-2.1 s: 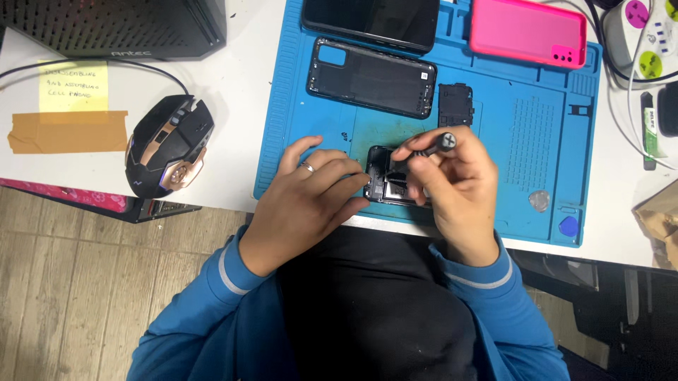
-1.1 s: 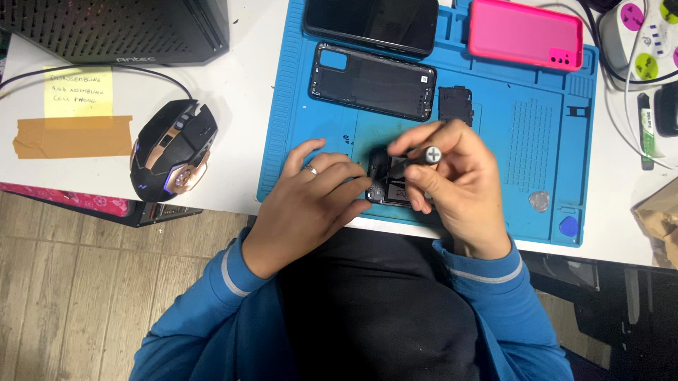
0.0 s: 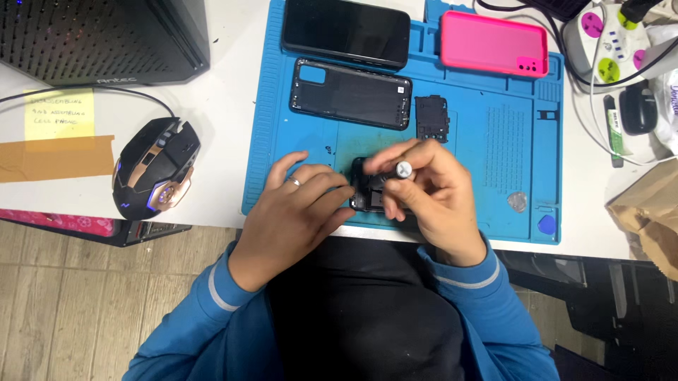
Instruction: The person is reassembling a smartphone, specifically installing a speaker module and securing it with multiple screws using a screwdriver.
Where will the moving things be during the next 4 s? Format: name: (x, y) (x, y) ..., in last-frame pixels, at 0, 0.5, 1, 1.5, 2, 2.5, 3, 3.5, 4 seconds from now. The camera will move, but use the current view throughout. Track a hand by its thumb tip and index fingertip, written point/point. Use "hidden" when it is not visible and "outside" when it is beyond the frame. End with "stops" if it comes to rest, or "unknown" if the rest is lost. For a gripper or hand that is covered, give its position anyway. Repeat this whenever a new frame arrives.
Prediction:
black precision screwdriver with silver cap: (387, 177) (386, 175) (390, 170) (392, 175) (393, 182) (389, 171) (391, 169) (394, 170) (457, 164)
left hand: (353, 210)/(351, 197) (355, 208)/(351, 195) (356, 210)/(353, 195) (361, 200)/(361, 183) (350, 204)/(358, 196) (350, 198)/(358, 193) (356, 200)/(359, 178) (296, 171)/(320, 160) (286, 162)/(297, 145)
right hand: (390, 178)/(398, 181) (386, 179)/(400, 178) (394, 174)/(387, 160) (403, 168)/(377, 172) (396, 172)/(384, 168) (395, 162)/(367, 165) (405, 166)/(380, 165) (406, 167)/(391, 164) (445, 166)/(460, 157)

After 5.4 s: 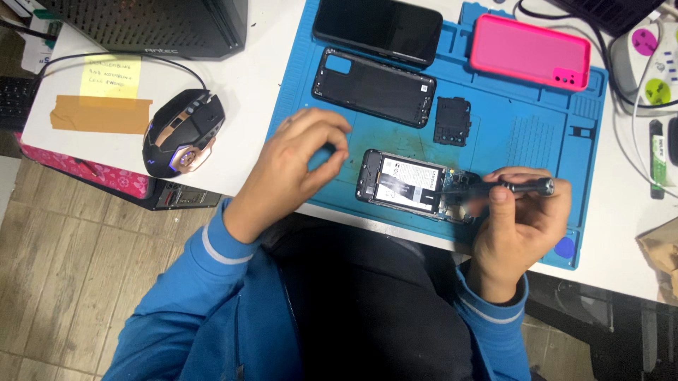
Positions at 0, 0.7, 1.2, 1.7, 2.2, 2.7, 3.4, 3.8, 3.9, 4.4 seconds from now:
black precision screwdriver with silver cap: (498, 187) (494, 187) (494, 186) (493, 186) (493, 186) (481, 185) (399, 182) (397, 182) (393, 183) (389, 184)
left hand: (343, 150)/(341, 154) (360, 193)/(360, 195) (360, 195)/(363, 195) (361, 195)/(363, 193) (364, 198)/(365, 191) (351, 197)/(348, 194) (345, 199)/(350, 193) stops
right hand: (502, 184)/(517, 186) (496, 182)/(510, 184) (492, 182)/(507, 184) (494, 183)/(508, 184) (491, 182)/(505, 185) (488, 185)/(500, 181) (396, 181)/(404, 173) (395, 182)/(402, 173) (387, 184)/(398, 176) (378, 183)/(388, 175)

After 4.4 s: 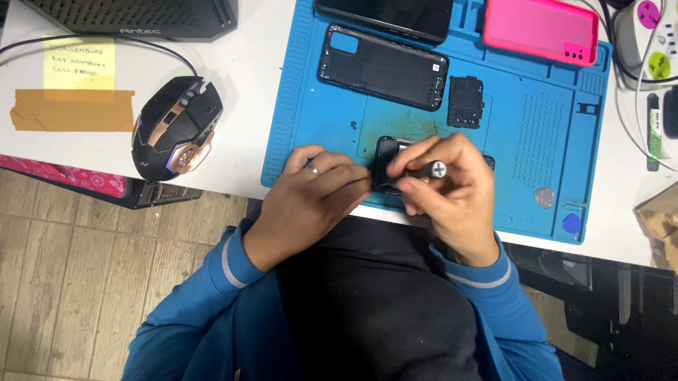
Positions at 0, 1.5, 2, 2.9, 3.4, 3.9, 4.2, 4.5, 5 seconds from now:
black precision screwdriver with silver cap: (416, 175) (415, 173) (413, 171) (405, 183) (399, 177) (397, 182) (401, 176) (402, 168) (399, 182)
right hand: (406, 174)/(414, 165) (410, 177)/(414, 167) (415, 176)/(410, 160) (400, 189)/(395, 178) (411, 177)/(387, 172) (400, 186)/(386, 177) (395, 184)/(395, 175) (390, 176)/(392, 158) (404, 182)/(382, 178)

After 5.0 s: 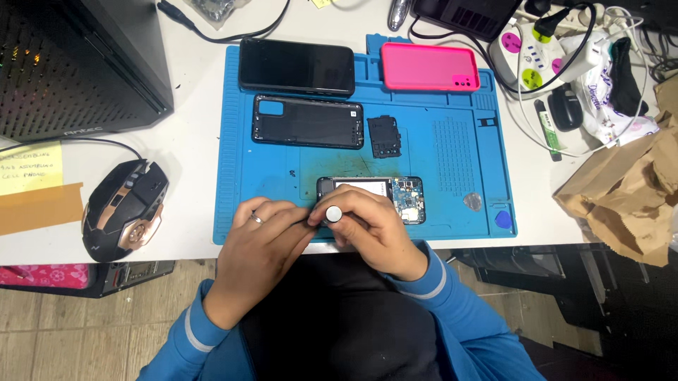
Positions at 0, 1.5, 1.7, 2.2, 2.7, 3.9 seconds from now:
black precision screwdriver with silver cap: (329, 217) (337, 217) (341, 211) (418, 198) (419, 193) (433, 191)
left hand: (315, 232)/(313, 229) (316, 229)/(317, 222) (318, 229)/(317, 220) (319, 228)/(317, 218) (279, 189)/(280, 182) (324, 221)/(324, 218)
right hand: (332, 216)/(315, 216) (326, 224)/(328, 212) (326, 223)/(332, 211) (416, 198)/(419, 189) (424, 192)/(426, 185) (442, 188)/(439, 181)

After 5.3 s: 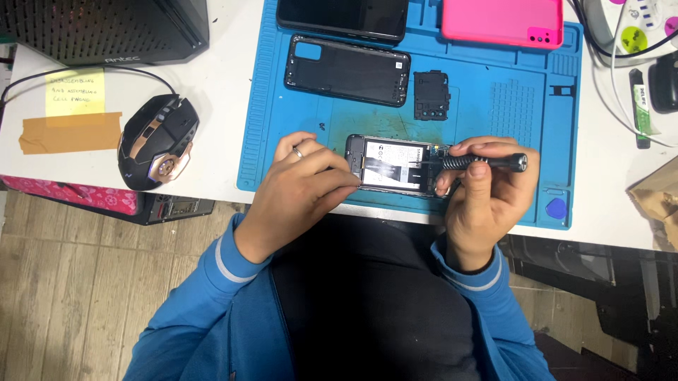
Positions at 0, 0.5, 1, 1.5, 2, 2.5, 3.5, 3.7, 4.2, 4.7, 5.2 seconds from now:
black precision screwdriver with silver cap: (474, 163) (472, 163) (469, 162) (466, 163) (467, 162) (467, 162) (470, 163) (468, 163) (468, 162) (405, 170) (396, 169)
right hand: (483, 159)/(481, 153) (483, 158)/(480, 152) (481, 158)/(479, 151) (478, 158)/(476, 153) (478, 158)/(476, 151) (480, 159)/(476, 151) (481, 158)/(476, 151) (479, 162)/(475, 155) (480, 157)/(477, 153) (414, 165)/(410, 160) (400, 167)/(397, 165)

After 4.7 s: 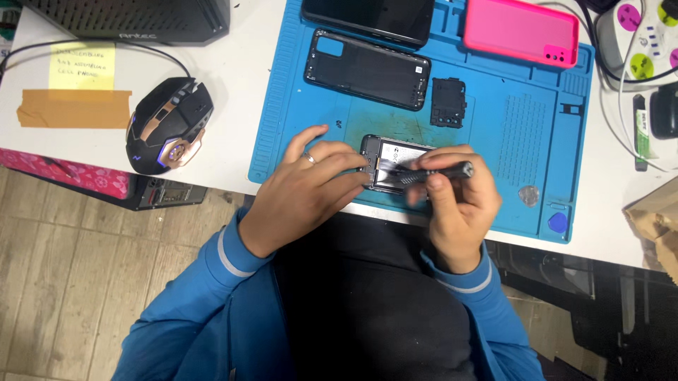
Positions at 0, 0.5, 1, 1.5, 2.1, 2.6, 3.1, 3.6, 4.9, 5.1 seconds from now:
black precision screwdriver with silver cap: (427, 174) (418, 172) (401, 167) (395, 173) (405, 167) (400, 172) (401, 173) (402, 170) (401, 180) (398, 179)
right hand: (438, 170)/(432, 164) (423, 171)/(418, 168) (404, 166)/(400, 160) (403, 173)/(391, 157) (399, 174)/(425, 169) (409, 169)/(395, 163) (396, 176)/(417, 171) (411, 171)/(402, 154) (393, 188)/(418, 180) (403, 180)/(396, 169)

